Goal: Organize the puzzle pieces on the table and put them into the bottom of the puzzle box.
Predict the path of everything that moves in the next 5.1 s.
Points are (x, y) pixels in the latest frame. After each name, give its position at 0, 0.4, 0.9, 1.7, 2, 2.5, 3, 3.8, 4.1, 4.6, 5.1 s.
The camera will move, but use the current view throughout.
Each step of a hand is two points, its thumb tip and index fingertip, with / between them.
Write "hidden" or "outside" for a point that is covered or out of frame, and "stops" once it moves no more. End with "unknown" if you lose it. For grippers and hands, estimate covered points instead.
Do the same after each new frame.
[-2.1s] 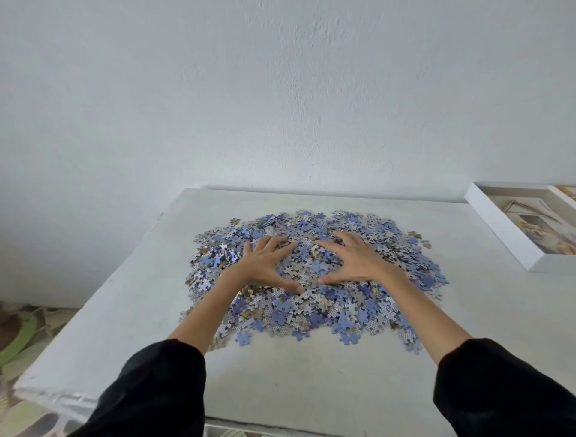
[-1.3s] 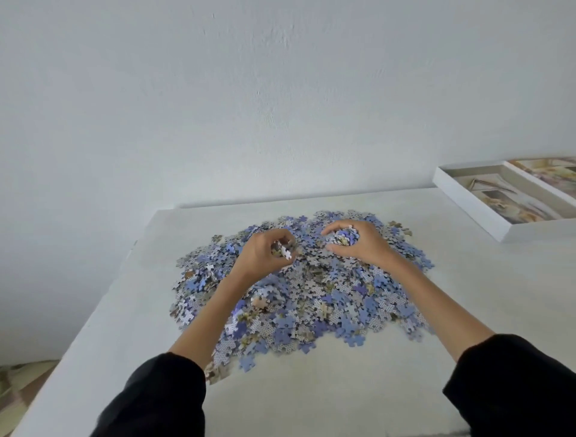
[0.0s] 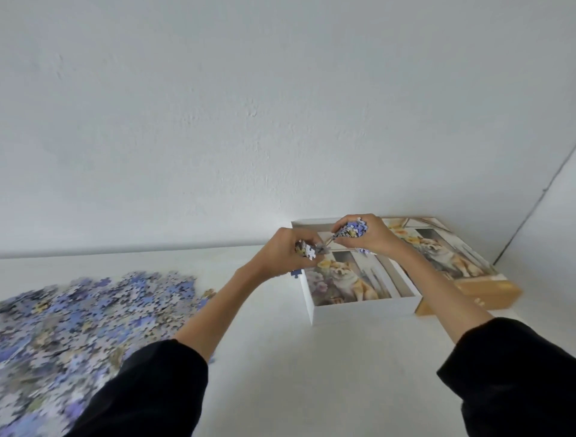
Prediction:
handful of puzzle pieces: (307, 250) (346, 270) hidden hidden hidden hidden hidden hidden hidden hidden hidden
handful of puzzle pieces: hidden hidden hidden hidden hidden hidden hidden outside outside (128, 282) (291, 255)
handful of puzzle pieces: hidden hidden hidden hidden hidden hidden hidden (85, 319) (89, 295) (197, 249) (335, 221)
left hand: (322, 258)/(323, 253) (361, 279)/(360, 273) (356, 260)/(354, 264) (58, 307)/(77, 287) outside/(22, 302) outside/(46, 327) outside/(38, 312) (22, 352)/(20, 336) (28, 333)/(25, 316) (149, 292)/(147, 278) (302, 267)/(303, 256)
right hand: (333, 241)/(333, 234) (334, 244)/(332, 239) (337, 232)/(333, 231) (103, 303)/(109, 271) (42, 364)/(91, 283) (22, 384)/(78, 323) (33, 384)/(74, 311) (66, 331)/(61, 325) (70, 304)/(64, 299) (181, 257)/(181, 254) (322, 228)/(322, 226)

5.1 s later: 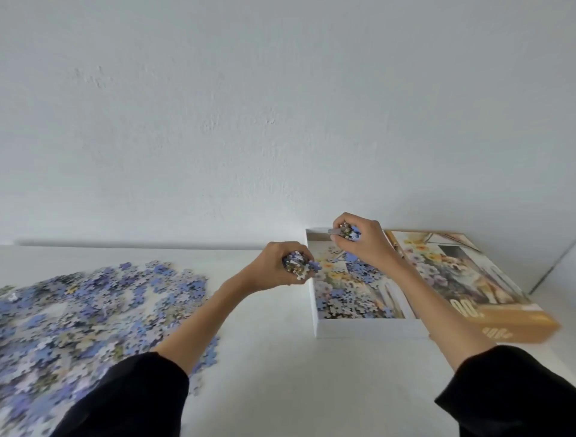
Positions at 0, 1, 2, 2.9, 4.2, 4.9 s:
handful of puzzle pieces: hidden hidden hidden hidden (55, 316) (192, 271)
handful of puzzle pieces: hidden hidden hidden hidden (128, 304) (251, 258)
left hand: (309, 277)/(311, 266) (360, 279)/(359, 276) (112, 296)/(122, 289) (54, 382)/(102, 316) (75, 324)/(82, 320) (207, 278)/(213, 277)
right hand: (333, 238)/(334, 236) (362, 242)/(355, 251) (149, 289)/(155, 277) (99, 384)/(131, 315) (111, 313)/(102, 300) (235, 264)/(232, 254)

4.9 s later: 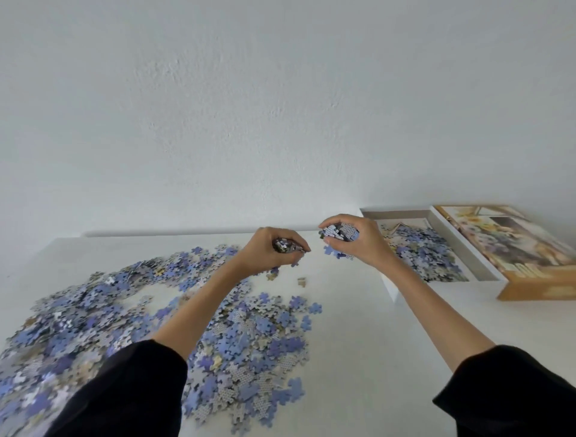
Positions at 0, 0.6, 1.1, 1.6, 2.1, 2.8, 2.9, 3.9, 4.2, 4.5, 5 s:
handful of puzzle pieces: (287, 246) (423, 242) hidden hidden hidden hidden hidden hidden hidden hidden hidden
handful of puzzle pieces: (340, 232) (433, 224) hidden hidden hidden hidden hidden hidden hidden hidden hidden
handful of puzzle pieces: hidden hidden hidden hidden hidden hidden hidden (144, 289) (202, 271) (282, 254) (410, 237)
handful of puzzle pieces: hidden hidden hidden hidden hidden hidden hidden (217, 266) (255, 242) (322, 217) (422, 202)
left hand: (301, 252)/(307, 251) (436, 250)/(444, 247) (447, 257)/(444, 255) (397, 241)/(399, 240) (238, 257)/(244, 254) (103, 345)/(118, 284) (110, 350)/(128, 284) (167, 298)/(166, 288) (222, 281)/(223, 271) (299, 264)/(301, 254) (427, 251)/(429, 242)
right hand: (325, 239)/(321, 230) (418, 232)/(415, 225) (423, 228)/(418, 226) (395, 221)/(391, 219) (260, 247)/(256, 242) (155, 337)/(175, 284) (155, 357)/(169, 293) (197, 281)/(198, 262) (236, 255)/(237, 240) (305, 229)/(304, 216) (405, 213)/(402, 200)

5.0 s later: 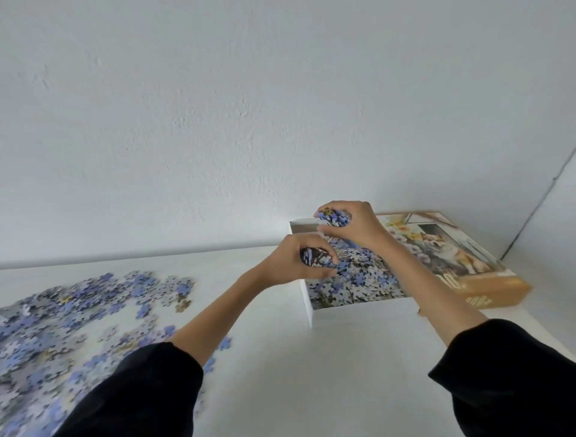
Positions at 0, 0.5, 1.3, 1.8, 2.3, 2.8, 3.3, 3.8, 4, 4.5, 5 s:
handful of puzzle pieces: (317, 258) (349, 271) hidden hidden hidden hidden hidden hidden hidden hidden hidden
handful of puzzle pieces: hidden hidden hidden hidden hidden (37, 377) (21, 365) (23, 369) (58, 350) (233, 277) (340, 277)
handful of puzzle pieces: hidden hidden hidden hidden hidden (120, 372) (125, 345) (118, 297) (152, 276) (311, 228) (364, 241)
left hand: (334, 272)/(335, 262) (372, 280)/(367, 278) (329, 258)/(331, 263) (144, 300)/(154, 303) outside/(14, 330) (51, 393)/(61, 356) (41, 368)/(50, 348) (39, 378)/(59, 350) (77, 357)/(94, 332) (251, 286)/(255, 268) (354, 287)/(358, 274)
right hand: (317, 230)/(315, 215) (343, 242)/(339, 232) (313, 232)/(308, 224) (165, 271)/(155, 265) outside/(119, 338) (91, 393)/(118, 344) (109, 350)/(108, 339) (98, 299)/(95, 295) (132, 279)/(130, 276) (293, 229)/(291, 226) (347, 243)/(348, 237)

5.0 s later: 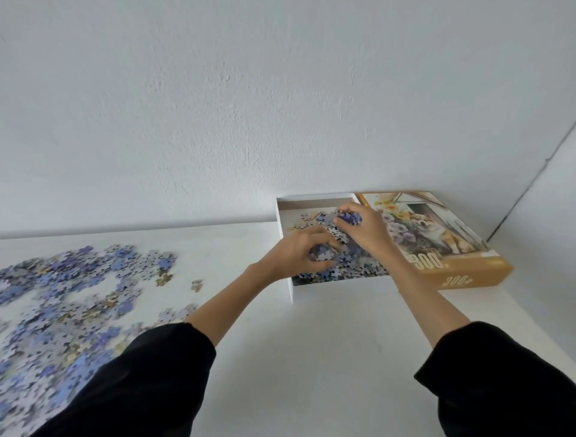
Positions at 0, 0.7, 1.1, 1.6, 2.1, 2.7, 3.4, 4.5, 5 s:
handful of puzzle pieces: hidden hidden hidden hidden hidden outside outside (290, 226) hidden
handful of puzzle pieces: hidden hidden hidden hidden hidden (41, 338) (59, 301) (330, 199) hidden
left hand: (335, 264)/(340, 251) (324, 264)/(324, 257) (260, 259)/(267, 256) (53, 287)/(65, 278) outside outside outside (309, 235)/(312, 234) (344, 253)/(343, 251)
right hand: (332, 219)/(333, 214) (321, 220)/(319, 220) (274, 216)/(271, 216) (106, 258)/(101, 257) outside/(34, 307) (5, 361)/(25, 321) (40, 310)/(25, 294) (311, 200)/(308, 189) (344, 224)/(340, 221)

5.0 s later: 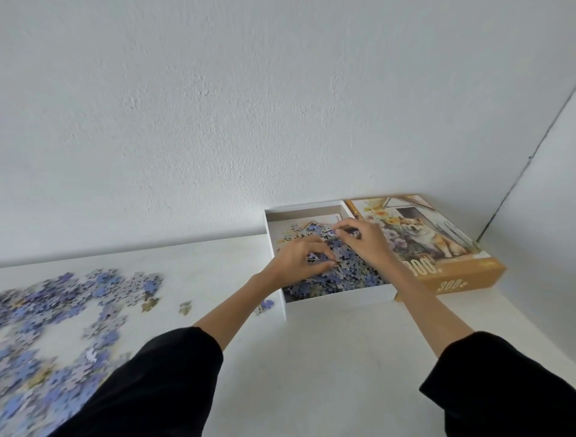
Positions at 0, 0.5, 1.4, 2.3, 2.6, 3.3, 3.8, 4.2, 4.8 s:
large pile of puzzle pieces: (59, 347) (59, 347) (59, 347) outside outside outside outside (19, 423) outside
left hand: (336, 263)/(335, 261) (315, 249)/(317, 248) (143, 323)/(154, 323) (96, 364)/(118, 343) (81, 371)/(115, 340) (58, 349)/(83, 331) outside/(46, 332) (8, 366)/(45, 333) outside/(2, 307)
right hand: (335, 232)/(331, 230) (335, 221)/(323, 217) (229, 305)/(224, 285) (124, 368)/(131, 338) (160, 316)/(167, 295) (135, 286)/(147, 268) (65, 333)/(99, 297) (78, 284)/(85, 267) (34, 324)/(67, 294)

